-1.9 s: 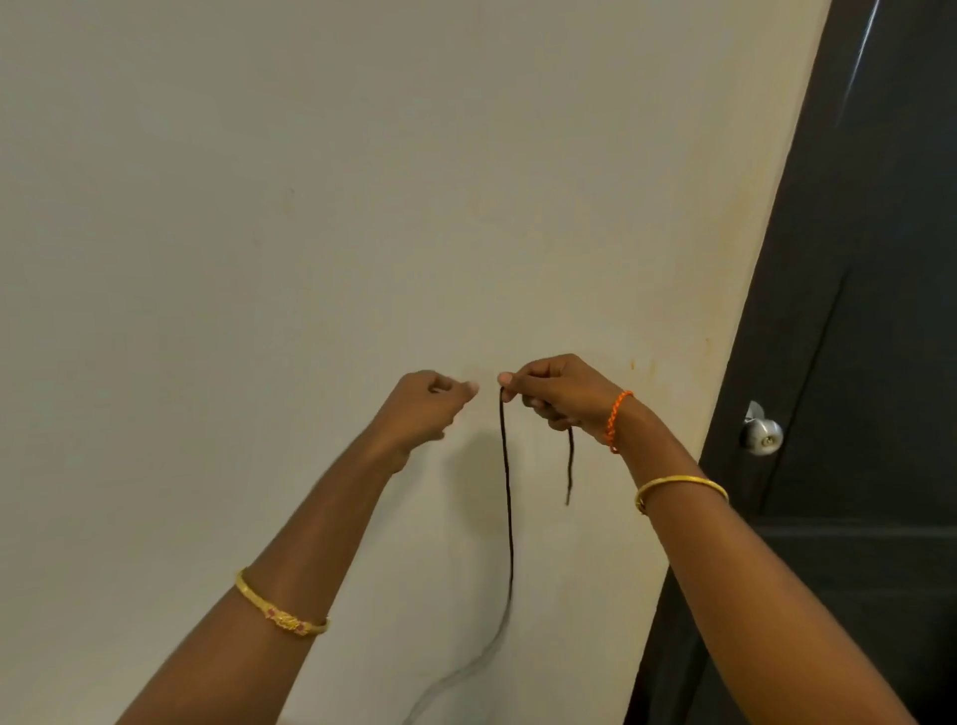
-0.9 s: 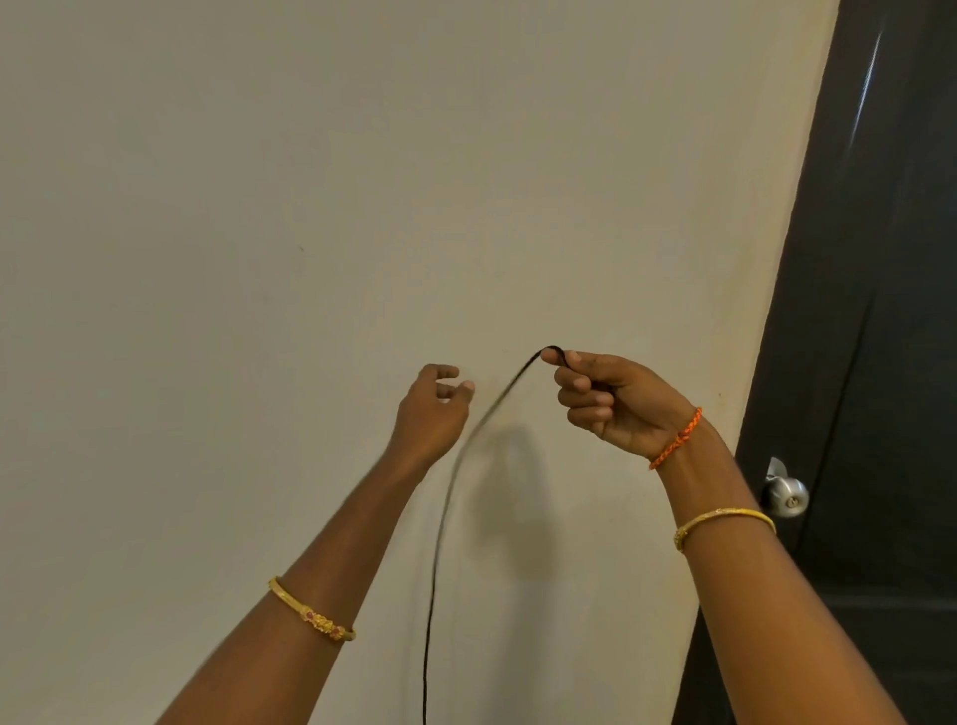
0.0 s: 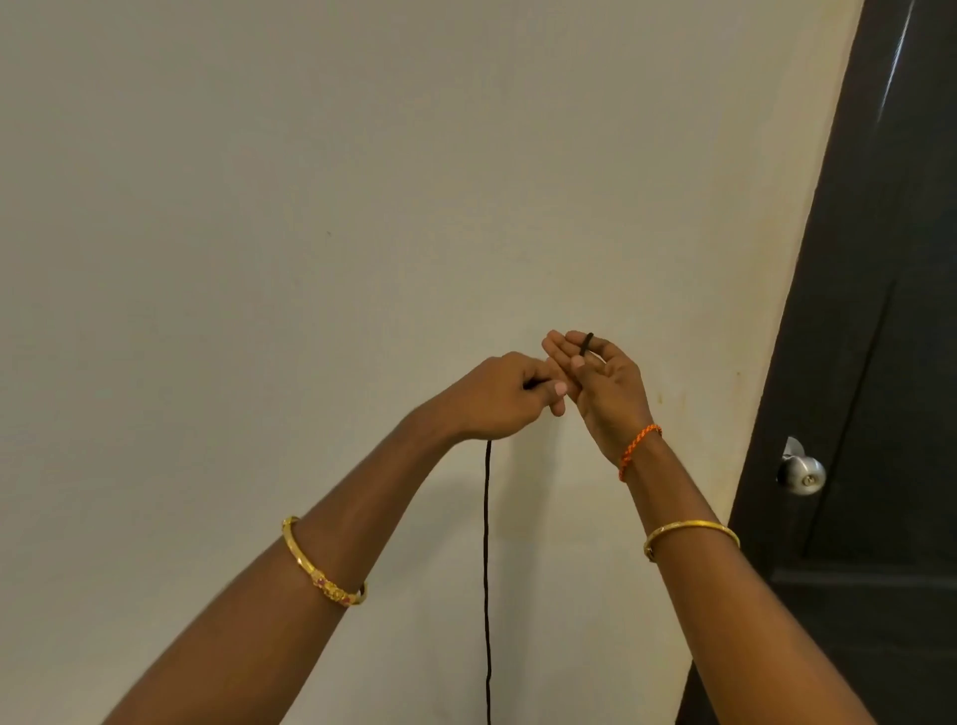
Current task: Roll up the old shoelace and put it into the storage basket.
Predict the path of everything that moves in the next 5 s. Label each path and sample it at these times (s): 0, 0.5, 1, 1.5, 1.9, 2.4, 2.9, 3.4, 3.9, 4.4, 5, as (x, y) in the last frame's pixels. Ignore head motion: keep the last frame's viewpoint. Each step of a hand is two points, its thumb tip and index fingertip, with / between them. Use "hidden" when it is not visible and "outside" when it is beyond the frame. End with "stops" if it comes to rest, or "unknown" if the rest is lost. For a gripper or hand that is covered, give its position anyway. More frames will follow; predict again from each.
black shoelace: (487, 471) (506, 424) (508, 424) (473, 457) (490, 445) (523, 424) (525, 457) (541, 411) (518, 461) (534, 416) (508, 449)
left hand: (561, 377)/(558, 407) (517, 342)/(511, 364) (484, 446)/(500, 477) (474, 385)/(465, 424) (471, 400)/(471, 425) (511, 464)/(519, 500) (513, 380)/(504, 411) (521, 466)/(527, 502) (499, 362)/(496, 393) (496, 454)/(506, 478) (480, 382)/(483, 410)
right hand: (570, 362)/(560, 341) (508, 435)/(479, 415) (524, 391)/(506, 363) (484, 436)/(455, 425) (495, 428)/(454, 422) (532, 412)/(508, 392) (536, 439)/(499, 446) (550, 394)/(524, 383) (517, 425)/(490, 454) (544, 385)/(511, 389) (510, 420)/(483, 440)

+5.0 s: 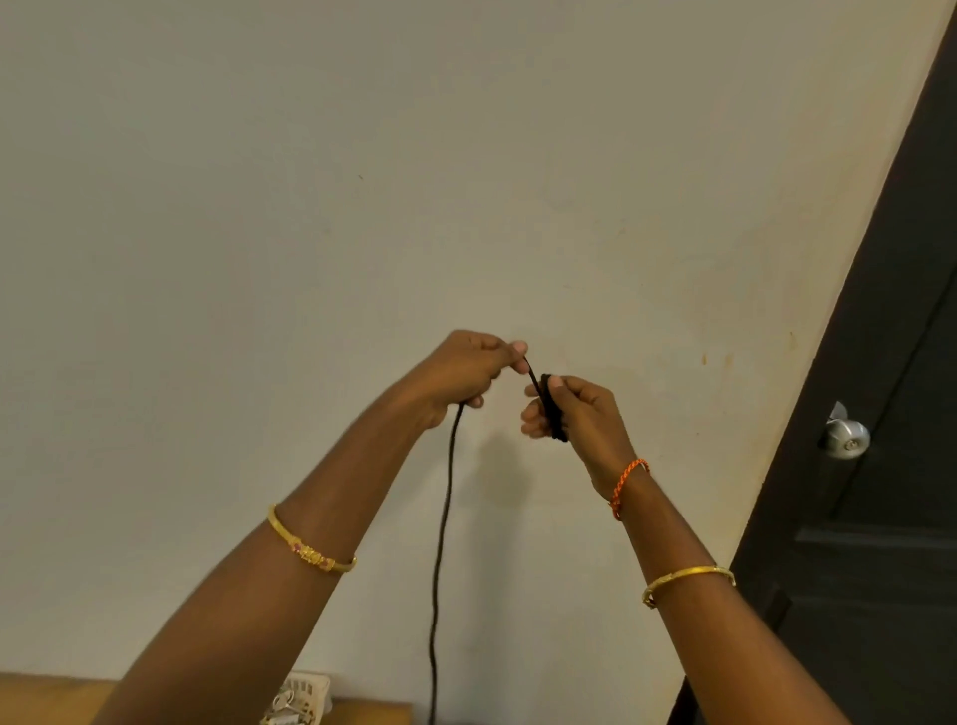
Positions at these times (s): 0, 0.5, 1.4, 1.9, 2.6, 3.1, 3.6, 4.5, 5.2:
black shoelace: (552, 408) (578, 369) (567, 381) (563, 403) (575, 370) (548, 386) (530, 432) outside outside
left hand: (525, 339)/(527, 368) (542, 391)/(549, 418) (548, 409)/(548, 444) (555, 365)/(546, 397) (542, 406)/(550, 424) (543, 403)/(545, 418) (515, 452)/(516, 472) outside outside
right hand: (553, 379)/(525, 398) (586, 336)/(556, 342) (583, 347)/(555, 361) (561, 373)/(537, 390) (593, 340)/(557, 342) (570, 361)/(532, 365) (525, 441)/(518, 434) outside outside

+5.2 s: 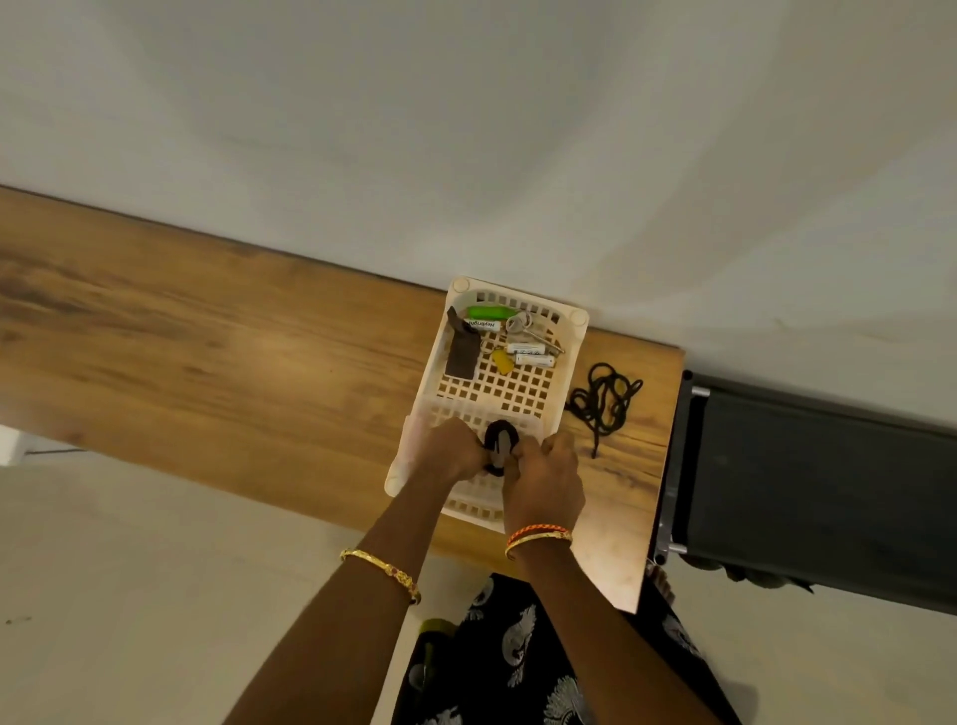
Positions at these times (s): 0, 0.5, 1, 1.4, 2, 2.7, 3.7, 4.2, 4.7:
black shoelace: (603, 401) (603, 401) (608, 403) (865, 439) hidden hidden hidden hidden hidden
left hand: (492, 457)/(479, 467) (493, 424)/(494, 426) (571, 468)/(571, 455) (859, 457)/(847, 391) unknown
right hand: (501, 473)/(515, 463) (609, 444)/(611, 443) (621, 446)/(619, 446) outside unknown

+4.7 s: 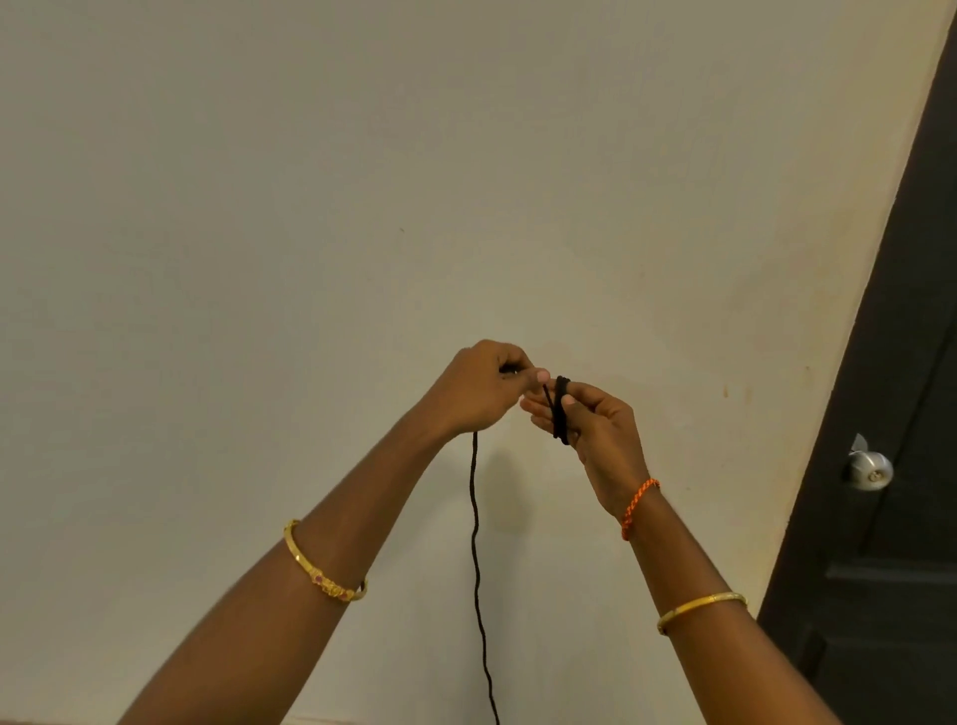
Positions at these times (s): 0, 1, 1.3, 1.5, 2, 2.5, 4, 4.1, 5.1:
black shoelace: (559, 410) (560, 438) (551, 454) (552, 437) (564, 419) (539, 456) (563, 416) (564, 420) (574, 414)
left hand: (545, 366)/(539, 385) (551, 395)/(546, 420) (540, 372)/(530, 391) (530, 406)/(529, 433) (564, 451)/(565, 483) (522, 406)/(514, 431) (552, 463)/(559, 499) (558, 465)/(566, 501) (563, 477)/(569, 506)
right hand: (566, 400)/(541, 383) (566, 425)/(537, 423) (557, 438)/(525, 441) (561, 423)/(528, 420) (572, 409)/(548, 400) (545, 442)/(511, 445) (569, 392)/(546, 394) (565, 399)/(545, 401) (590, 393)/(560, 390)

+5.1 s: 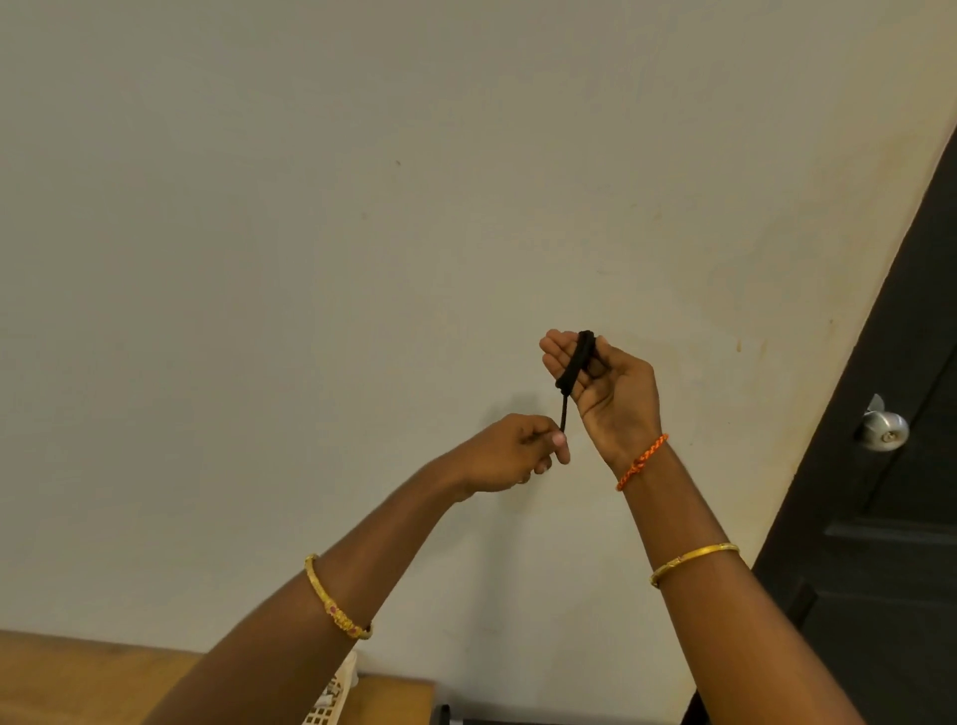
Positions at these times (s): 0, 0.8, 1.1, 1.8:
black shoelace: (576, 363) (557, 417) (514, 482) outside
left hand: (560, 428)/(565, 456) (547, 382)/(555, 385) (505, 449)/(516, 456) outside
right hand: (594, 342)/(562, 338) (558, 375)/(544, 412) (518, 440)/(506, 471) outside

